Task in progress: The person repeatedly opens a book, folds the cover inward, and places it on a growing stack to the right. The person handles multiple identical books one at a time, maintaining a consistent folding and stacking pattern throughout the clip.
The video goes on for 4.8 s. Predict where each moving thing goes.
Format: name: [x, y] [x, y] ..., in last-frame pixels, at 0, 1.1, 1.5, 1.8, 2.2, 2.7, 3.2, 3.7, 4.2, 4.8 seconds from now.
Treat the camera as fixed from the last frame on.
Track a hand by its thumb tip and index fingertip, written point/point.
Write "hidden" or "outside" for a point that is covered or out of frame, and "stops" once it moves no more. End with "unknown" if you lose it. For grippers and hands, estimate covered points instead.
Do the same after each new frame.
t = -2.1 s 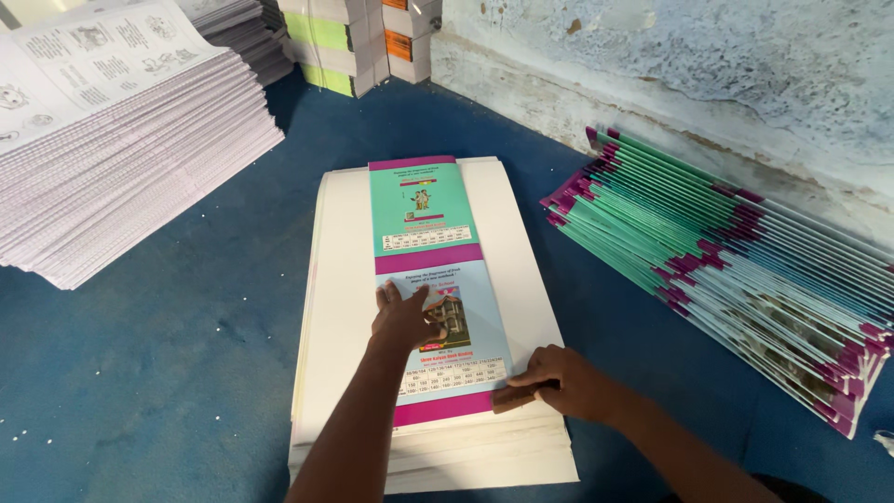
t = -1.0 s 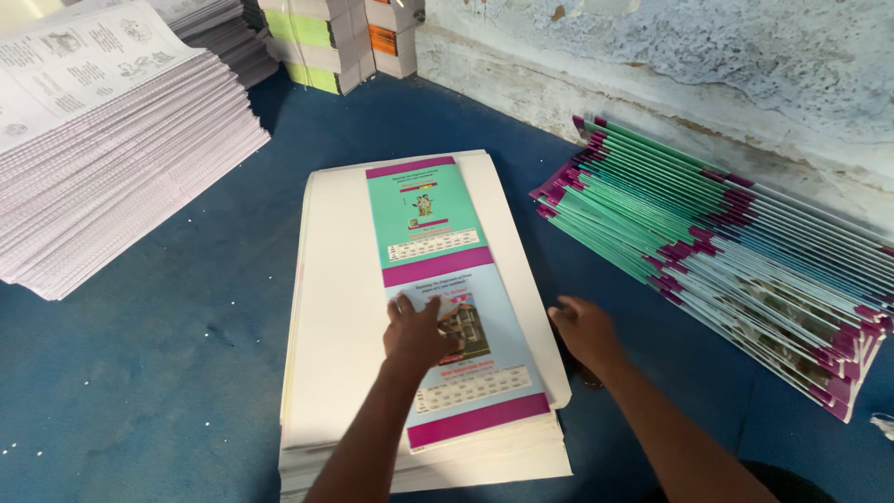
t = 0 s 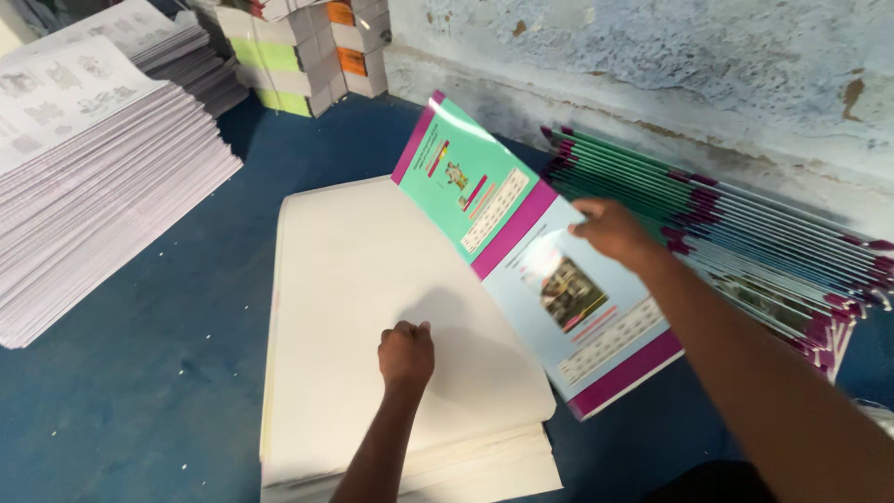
green and blue printed book cover: [531, 245] [732, 108] [737, 108] [761, 108] [726, 127] [702, 154] [698, 166] hidden hidden hidden
green and blue printed book cover: [391, 307] [391, 307] [391, 307] [391, 307] [391, 307] [391, 307] [391, 307] [391, 307] [401, 299] [405, 294]
left hand: [426, 323]/[418, 334] [437, 329]/[428, 341] [438, 330]/[429, 340] [438, 329]/[429, 340] [440, 329]/[431, 340] [442, 329]/[432, 338] [444, 333]/[434, 342] [439, 348]/[429, 331] [314, 391]/[277, 366] [327, 398]/[265, 375]
right hand: [563, 226]/[563, 209] [799, 96]/[806, 73] [813, 99]/[817, 74] [816, 114]/[828, 85] [804, 122]/[791, 101] [764, 167]/[756, 150] [702, 198]/[704, 170] [561, 269]/[583, 240] [503, 341]/[534, 317] [507, 325]/[512, 308]

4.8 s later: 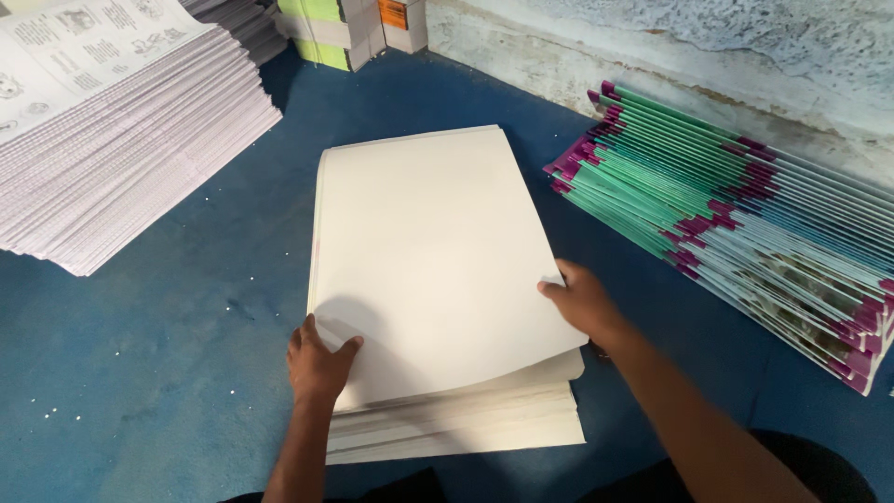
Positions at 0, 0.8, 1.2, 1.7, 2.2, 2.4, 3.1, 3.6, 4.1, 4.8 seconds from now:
green and blue printed book cover: [433, 254] [473, 262] [472, 271] [477, 266] [445, 241] [440, 237] [443, 247] stops
left hand: [361, 341]/[304, 315] [364, 332]/[351, 314] [390, 329]/[379, 310] [403, 316]/[411, 306] [408, 276]/[404, 293] [401, 277]/[397, 293] [399, 306]/[377, 302] [393, 309]/[376, 304] [392, 311]/[399, 290] [426, 329]/[412, 294]
right hand: [538, 285]/[543, 270] [584, 287]/[584, 246] [540, 283]/[554, 242] [494, 303]/[482, 261] [419, 326]/[412, 290] [428, 278]/[429, 241] [432, 274]/[443, 226] [428, 278]/[440, 230] [429, 284]/[438, 234] [427, 280]/[441, 240]

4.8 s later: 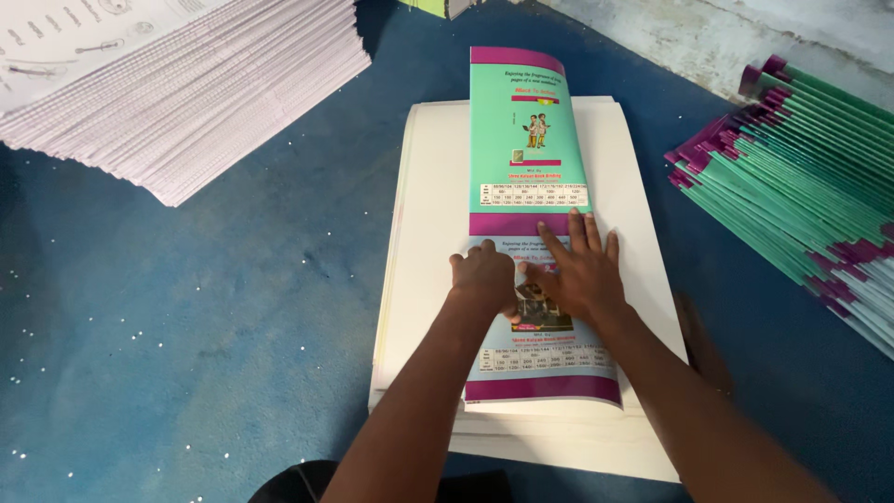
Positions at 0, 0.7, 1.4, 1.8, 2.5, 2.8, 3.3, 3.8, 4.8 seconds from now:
brown wooden creasing block: [703, 349] [703, 349] [720, 277] [608, 310] [596, 213] [586, 171] [576, 116] [574, 88] [588, 190]
left hand: [513, 323]/[499, 280] [520, 322]/[530, 262] [539, 328]/[532, 263] [539, 329]/[532, 262] [539, 327]/[532, 263] [540, 320]/[530, 261] [534, 312]/[528, 255] [536, 307]/[527, 249] [541, 320]/[529, 259]
right hand: [523, 269]/[541, 225] [670, 274]/[675, 249] [686, 279]/[694, 257] [622, 312]/[587, 283] [611, 228]/[581, 200] [599, 196]/[577, 165] [585, 142]/[575, 108] [582, 116]/[580, 86] [597, 213]/[576, 186]

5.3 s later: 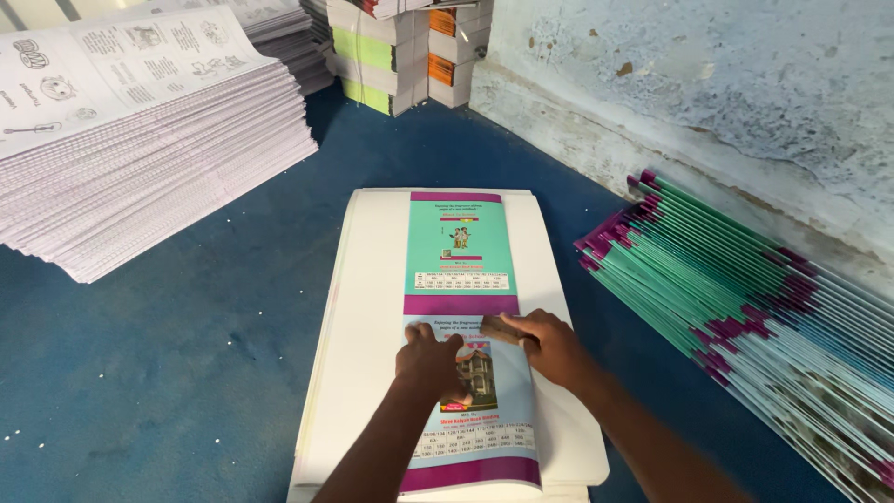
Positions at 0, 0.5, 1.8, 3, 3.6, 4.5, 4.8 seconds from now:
green and blue printed book cover: [464, 319] [466, 321] [470, 326] [530, 318] [607, 281] [775, 224] [789, 246]
brown wooden creasing block: [508, 333] [522, 404] [623, 389] hidden hidden [645, 433] [645, 433]
left hand: [465, 406]/[458, 341] [464, 408]/[458, 343] [465, 409]/[459, 342] [501, 355]/[488, 326] [489, 347]/[461, 333] [494, 364]/[475, 338] [496, 365]/[478, 338]
right hand: [526, 340]/[503, 314] [542, 411]/[510, 387] [622, 385]/[621, 361] [574, 313]/[575, 319] [652, 270]/[648, 254] [838, 252]/[833, 234] [852, 275]/[833, 256]

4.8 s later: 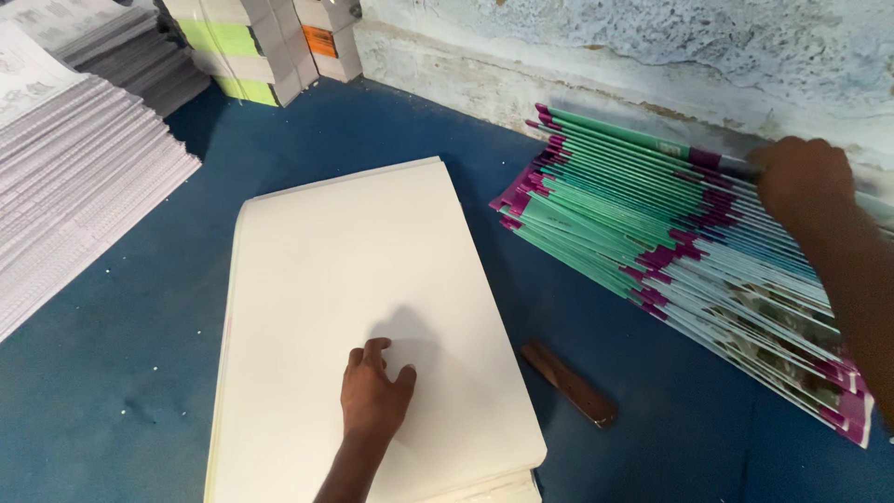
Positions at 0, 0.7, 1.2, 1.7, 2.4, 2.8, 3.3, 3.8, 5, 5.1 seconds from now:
green and blue printed book cover: [703, 159] [717, 170] hidden hidden hidden hidden hidden hidden hidden hidden
green and blue printed book cover: [369, 319] [369, 319] [369, 319] [376, 325] [379, 319] [392, 325] [413, 328] [406, 329] [370, 293] [367, 294]
left hand: [408, 370]/[385, 345] [406, 376]/[383, 347] [362, 380]/[354, 355] [248, 460]/[209, 439] [216, 449]/[201, 446] [246, 456]/[225, 425] [286, 455]/[255, 415] [305, 445]/[286, 395] [297, 368]/[304, 372] [294, 369]/[305, 373]
right hand: [773, 176]/[752, 160] [650, 231]/[650, 189] [500, 355]/[524, 322] [483, 386]/[514, 356] [493, 363]/[494, 340] [503, 364]/[511, 319] [516, 366]/[514, 305] [443, 375]/[448, 321] [333, 338]/[347, 280] [335, 328]/[353, 267]

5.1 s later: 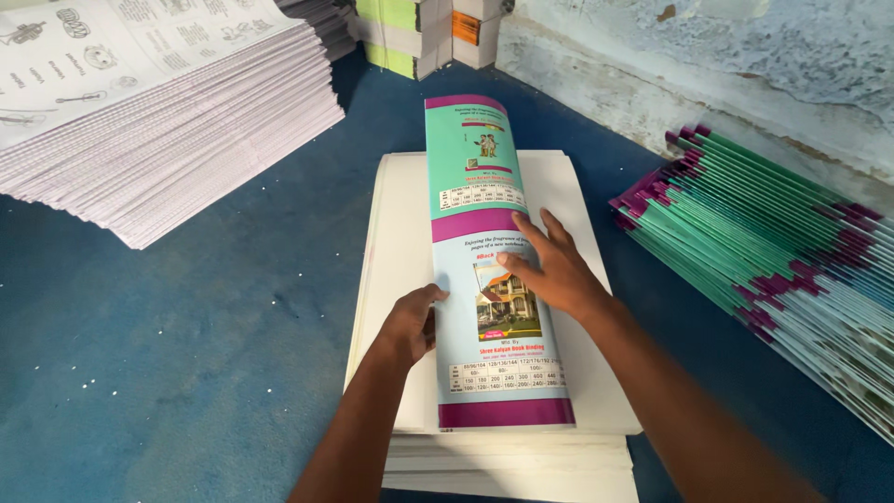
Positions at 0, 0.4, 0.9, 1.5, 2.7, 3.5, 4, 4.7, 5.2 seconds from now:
brown wooden creasing block: [677, 387] [677, 387] [677, 387] [677, 387] [677, 387] [671, 380] [668, 375] [624, 298] [549, 320]
left hand: [444, 293]/[447, 300] [440, 302]/[429, 308] [446, 321]/[423, 313] [434, 322]/[420, 308] [443, 317]/[439, 309] [482, 349]/[482, 283] [482, 349]/[488, 289] [498, 350]/[488, 288] [496, 349]/[486, 289]
right hand: [502, 262]/[519, 218] [497, 276]/[511, 236] [492, 280]/[514, 240] [487, 284]/[508, 242] [486, 295]/[504, 257] [570, 296]/[564, 271] [660, 369]/[664, 340] [631, 309]/[626, 282] [571, 334]/[542, 303]

